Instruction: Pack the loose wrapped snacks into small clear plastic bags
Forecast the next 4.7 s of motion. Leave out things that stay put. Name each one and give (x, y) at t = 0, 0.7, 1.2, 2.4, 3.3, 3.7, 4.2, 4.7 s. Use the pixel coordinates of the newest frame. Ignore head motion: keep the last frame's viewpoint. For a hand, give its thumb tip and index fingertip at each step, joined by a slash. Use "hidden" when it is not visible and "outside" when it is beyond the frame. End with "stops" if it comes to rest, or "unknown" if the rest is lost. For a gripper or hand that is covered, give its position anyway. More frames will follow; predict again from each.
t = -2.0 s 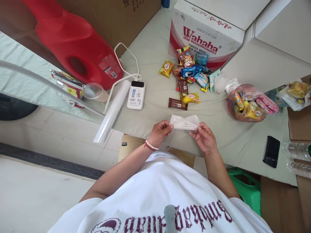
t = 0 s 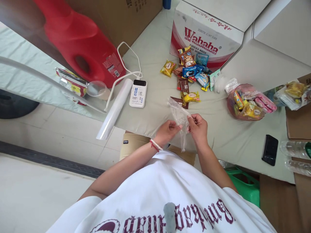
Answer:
left hand: (180, 124)/(174, 126) (174, 121)/(171, 125) (172, 132)/(168, 128) (170, 131)/(165, 127) (179, 142)/(173, 138) (177, 141)/(175, 143) (179, 142)/(175, 141) (169, 132)/(168, 135)
right hand: (188, 115)/(189, 119) (189, 132)/(190, 129) (178, 132)/(177, 133) (178, 138)/(177, 140) (178, 135)/(177, 136) (177, 136)/(178, 136) (176, 137)/(177, 137) (183, 134)/(184, 134)

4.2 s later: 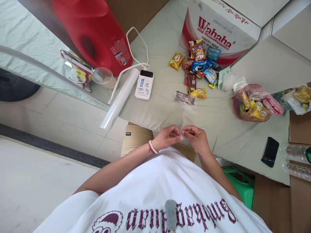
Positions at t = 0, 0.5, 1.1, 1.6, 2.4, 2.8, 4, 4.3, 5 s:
clear plastic bag: (186, 113) (188, 118) (186, 135) (191, 129) (189, 126) (168, 130) (191, 124) (188, 123) (187, 122)
left hand: (184, 137)/(179, 136) (175, 126)/(173, 129) (165, 128)/(168, 128) (189, 119)/(189, 108) (175, 120)/(171, 122) (149, 128)/(145, 128) (173, 122)/(174, 109) (173, 124)/(174, 110) (171, 126)/(174, 111)
right hand: (181, 131)/(182, 132) (189, 129)/(189, 130) (196, 128)/(199, 119) (189, 122)/(186, 119) (199, 112)/(199, 112) (168, 110)/(166, 111) (216, 116)/(214, 117) (203, 129)/(203, 120) (189, 102)/(184, 97)

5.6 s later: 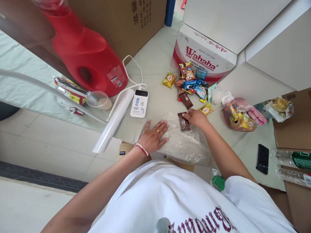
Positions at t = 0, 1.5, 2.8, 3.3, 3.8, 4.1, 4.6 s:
dark brown snack bar: (184, 122) (183, 98) (182, 130) (183, 129) (181, 130) (183, 128) (183, 128)
dark brown snack bar: (186, 100) (184, 99) (182, 131) (182, 130) (181, 131) (183, 133) (183, 133)
left hand: (168, 138)/(170, 126) (167, 139)/(169, 126) (171, 137)/(170, 118) stops
right hand: (184, 114)/(190, 115) (183, 103)/(187, 95) (183, 135)/(182, 123) (185, 136)/(186, 128) (183, 136)/(183, 126) (204, 121)/(204, 122) (209, 122)/(212, 122)

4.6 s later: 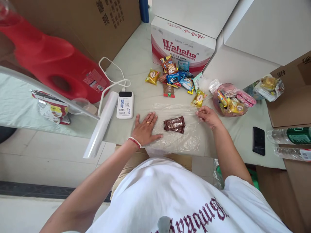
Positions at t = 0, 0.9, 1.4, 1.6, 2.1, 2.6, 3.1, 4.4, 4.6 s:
clear plastic bag: (176, 131) (172, 130) (172, 130) (172, 130) (173, 129) (173, 118) (175, 118) (178, 124) (180, 124)
right hand: (197, 113)/(201, 112) (175, 131)/(176, 124) (177, 129)/(173, 122) (177, 130)/(175, 117) (193, 131)/(188, 131) (195, 114)/(194, 114) (176, 110)/(174, 106) (175, 133)/(169, 130) (188, 123)/(189, 118)

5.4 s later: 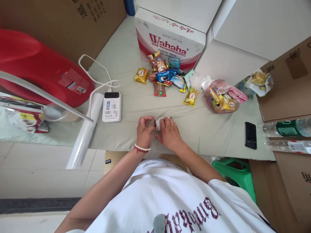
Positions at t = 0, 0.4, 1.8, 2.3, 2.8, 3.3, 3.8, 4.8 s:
clear plastic bag: (158, 125) (187, 114) hidden hidden (221, 86) stops
dark brown snack bar: (158, 125) (187, 114) hidden hidden hidden hidden hidden hidden
dark brown snack bar: (158, 126) (187, 116) hidden hidden hidden hidden hidden hidden
clear plastic bag: hidden hidden (206, 85) (204, 79) (170, 126) (180, 124) (174, 119) (177, 124)
folded clear plastic bag: hidden hidden (205, 85) (203, 79) (166, 126) (149, 123) (144, 120) (144, 120)
left hand: (155, 125)/(153, 120) (143, 137)/(139, 132) (133, 147)/(133, 146) (134, 150)/(135, 148) (168, 124)/(164, 124) (152, 119)/(144, 117) (169, 120)/(162, 124) (167, 121)/(165, 122)
right hand: (157, 131)/(159, 123) (195, 113)/(192, 106) (205, 80)/(206, 80) (202, 76)/(207, 79) (177, 126)/(177, 126) (189, 121)/(190, 121) (186, 123)/(187, 123) (193, 130)/(193, 125)

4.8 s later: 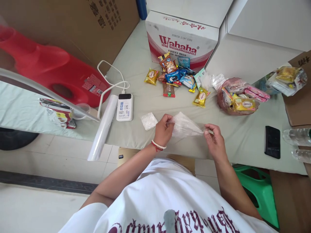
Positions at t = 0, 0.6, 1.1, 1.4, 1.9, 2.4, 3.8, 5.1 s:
clear plastic bag: (185, 126) (187, 128) (191, 122) (188, 122) (187, 114) (184, 126) (187, 126) (183, 128)
left hand: (175, 122)/(173, 123) (178, 131)/(176, 124) (185, 109)/(179, 110) (185, 126)/(183, 123) (191, 131)/(199, 124) (175, 128)/(178, 119) (161, 113)/(161, 113) (171, 133)/(177, 125)
right hand: (202, 133)/(202, 128) (196, 121)/(196, 123) (195, 128)/(195, 131) (192, 128)/(192, 129) (192, 130)/(190, 132) (194, 128)/(192, 129) (211, 117)/(211, 119) (193, 106)/(195, 112)

